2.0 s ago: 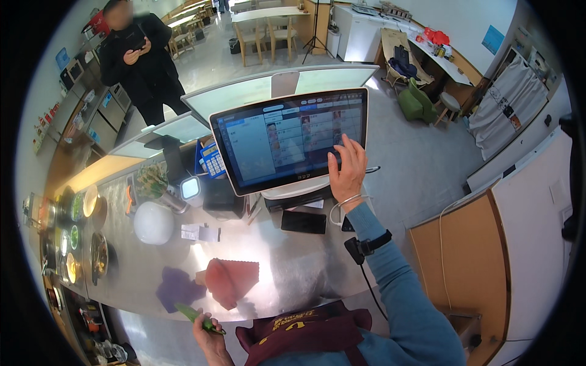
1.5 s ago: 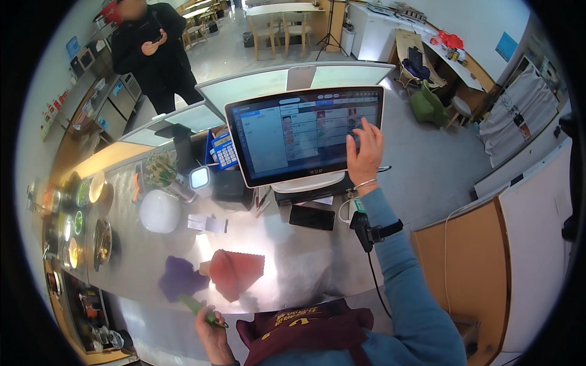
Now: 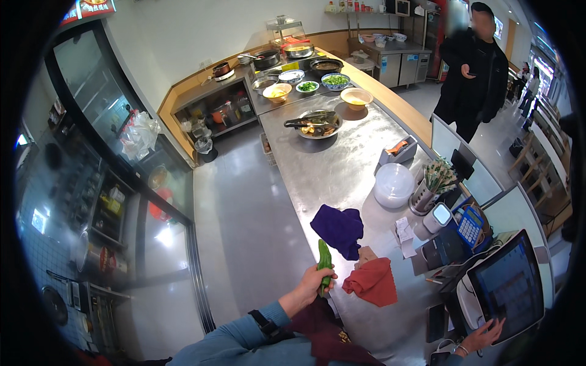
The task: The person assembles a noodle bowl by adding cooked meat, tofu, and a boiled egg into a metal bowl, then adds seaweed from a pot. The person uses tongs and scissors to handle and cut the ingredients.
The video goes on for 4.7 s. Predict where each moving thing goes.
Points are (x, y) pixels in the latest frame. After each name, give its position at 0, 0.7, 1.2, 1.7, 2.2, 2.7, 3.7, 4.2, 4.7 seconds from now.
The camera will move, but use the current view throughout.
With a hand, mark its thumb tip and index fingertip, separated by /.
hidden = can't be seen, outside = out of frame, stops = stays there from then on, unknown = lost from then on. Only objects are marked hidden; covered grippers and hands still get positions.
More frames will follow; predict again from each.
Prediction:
green chili pepper: (324, 265) (302, 253) (314, 265) (313, 268) (308, 269) (325, 269) (315, 267) (323, 267) (328, 268)
left hand: (332, 270)/(333, 267) (310, 254)/(312, 251) (320, 270)/(322, 264) (318, 272)/(320, 267) (314, 271)/(316, 266) (331, 276)/(333, 271) (321, 270)/(322, 265) (329, 272)/(330, 265) (334, 277)/(335, 272)
right hand: (493, 321)/(503, 317) (481, 317)/(487, 316) (493, 306)/(498, 307) (497, 272)/(504, 271) (462, 308)/(469, 306) (402, 339)/(410, 337) (472, 320)/(481, 318) (473, 312)/(482, 309) (469, 315)/(476, 312)

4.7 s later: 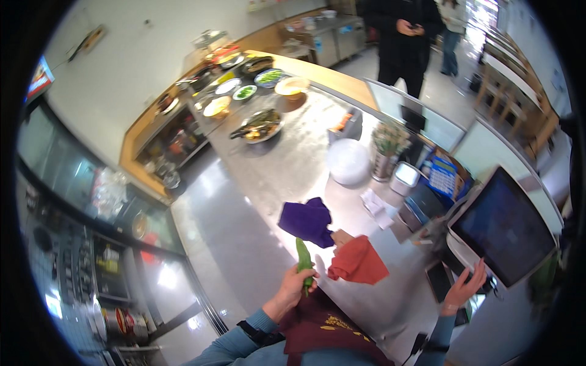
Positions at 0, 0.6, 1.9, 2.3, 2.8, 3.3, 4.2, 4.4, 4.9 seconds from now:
green chili pepper: (304, 264) (290, 219) (249, 167) (243, 161) (206, 163) (233, 150) (304, 181) (328, 187) (326, 183)
black-handled metal tongs: (252, 129) (252, 129) (252, 129) (252, 129) (252, 129) (252, 129) (251, 131) (249, 128) (229, 139)
left hand: (313, 270)/(313, 265) (301, 226)/(309, 232) (251, 180)/(258, 170) (243, 170)/(248, 175) (207, 173)/(210, 174) (232, 160)/(237, 162) (245, 145)/(244, 136) (240, 143)/(240, 137) (218, 160)/(217, 155)
right hand: (469, 268)/(477, 262) (299, 214)/(293, 214) (259, 165)/(257, 166) (252, 161)/(254, 162) (265, 166)/(282, 171) (252, 150)/(257, 151) (304, 180)/(313, 182) (327, 187)/(339, 188) (324, 185)/(334, 188)

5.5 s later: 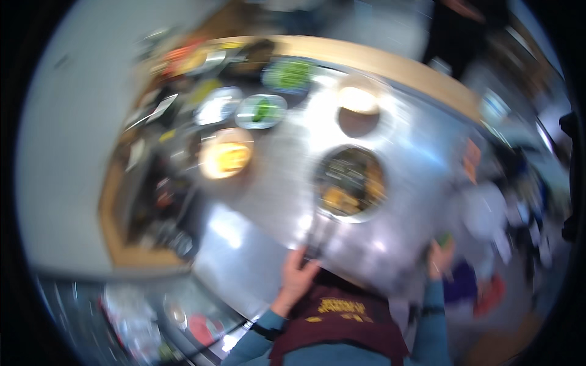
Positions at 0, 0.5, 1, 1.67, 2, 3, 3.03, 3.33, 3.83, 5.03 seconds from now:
green chili pepper: (442, 245) (272, 194) (224, 105) (227, 106) stops
black-handled metal tongs: (318, 238) (231, 202) (171, 210) (156, 186) (153, 175) (313, 166) (317, 167) (318, 180) (317, 184) (302, 176)
red-handled kitchen scissors: (161, 107) (161, 107) (161, 107) (156, 109) (131, 101) (285, 216) (290, 223) (333, 260) (349, 240) (345, 248)
left hand: (313, 261)/(302, 247) (230, 237)/(220, 227) (176, 235)/(170, 232) (156, 209)/(153, 205) (156, 178)/(160, 174) (291, 204)/(294, 195) (292, 203)/(295, 193) (290, 195)/(291, 172) (284, 189)/(295, 172) (268, 184)/(281, 163)
right hand: (433, 243)/(446, 236) (274, 191)/(287, 176) (235, 107)/(237, 103) (166, 105)/(170, 103) (153, 110)/(161, 96) (276, 239)/(302, 222) (278, 242)/(302, 224) (320, 270)/(332, 261) (346, 250)/(342, 245) (345, 253)/(336, 254)

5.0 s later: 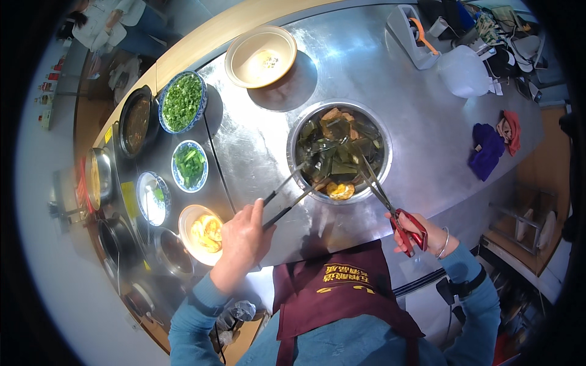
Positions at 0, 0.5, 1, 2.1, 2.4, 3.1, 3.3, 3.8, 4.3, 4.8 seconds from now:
black-handled metal tongs: (291, 190) (300, 195) (278, 164) hidden hidden (296, 174) (291, 168) (302, 136) (292, 157) (300, 136)
red-handled kitchen scissors: (390, 209) (372, 197) (371, 203) (303, 210) (311, 201) (330, 179) (328, 180) (341, 195) (335, 179) (338, 174)
left hand: (272, 229)/(261, 201) (257, 224)/(268, 198) (250, 196)/(244, 161) (234, 141)/(232, 138) (284, 151)/(282, 147) (263, 202)/(261, 214) (260, 195)/(258, 199) (283, 155)/(274, 159) (261, 185)/(257, 181) (277, 155)/(267, 161)
right hand: (397, 215)/(385, 218) (377, 198)/(369, 210) (377, 208)/(366, 216) (305, 211)/(287, 206) (339, 191)/(320, 190) (346, 184)/(314, 176) (334, 185)/(314, 180) (360, 198)/(323, 199) (349, 179)/(320, 182) (361, 176)/(318, 179)

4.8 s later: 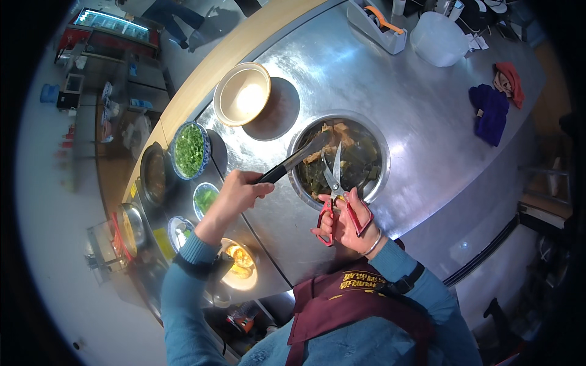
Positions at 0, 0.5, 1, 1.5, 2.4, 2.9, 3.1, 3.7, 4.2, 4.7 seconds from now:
black-handled metal tongs: (289, 163) (275, 185) (275, 194) (296, 147) (296, 174) (278, 193) (272, 192) (272, 172) (272, 192) (275, 197)
red-handled kitchen scissors: (336, 189) (351, 194) (340, 194) (376, 214) (354, 201) (356, 209) (353, 207) (353, 197) (350, 196) (343, 196)
left hand: (271, 186)/(266, 192) (257, 218)/(244, 204) (244, 228)/(246, 204) (264, 152)/(276, 131) (249, 189)/(259, 170) (236, 214)/(244, 193) (239, 217)/(239, 195) (253, 199)/(244, 186) (254, 225)/(242, 201) (244, 228)/(245, 203)
right hand: (359, 186)/(320, 198) (361, 192)/(338, 199) (345, 189)/(329, 206) (391, 209)/(366, 227) (368, 193)/(339, 215) (365, 207)/(347, 222) (367, 202)/(342, 222) (373, 187)/(340, 211) (358, 196)/(339, 207) (347, 197)/(340, 209)

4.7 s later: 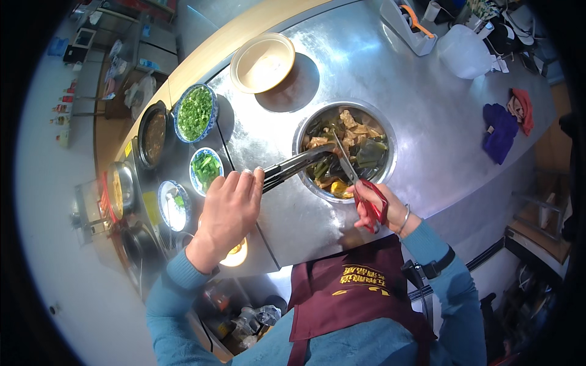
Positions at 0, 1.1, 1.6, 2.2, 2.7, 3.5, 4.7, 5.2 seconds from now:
black-handled metal tongs: (289, 167) (290, 177) (290, 184) (301, 153) (298, 174) (299, 172) (279, 178) (286, 185)
red-handled kitchen scissors: (354, 179) (378, 202) (360, 176) (378, 176) (378, 166) (386, 163) (361, 186) (390, 192)
left hand: (250, 196)/(257, 169) (265, 205)/(258, 182) (257, 212)/(263, 186) (281, 183)/(272, 170) (275, 206)/(268, 177) (270, 205)/(268, 179) (252, 203)/(250, 181) (259, 210)/(258, 187)
right hand: (359, 181)/(348, 193) (390, 204)/(375, 217) (363, 174)/(354, 190) (386, 170)/(374, 188) (375, 174)/(381, 182) (385, 174)/(392, 182) (364, 185)/(358, 201) (400, 193)/(388, 207)

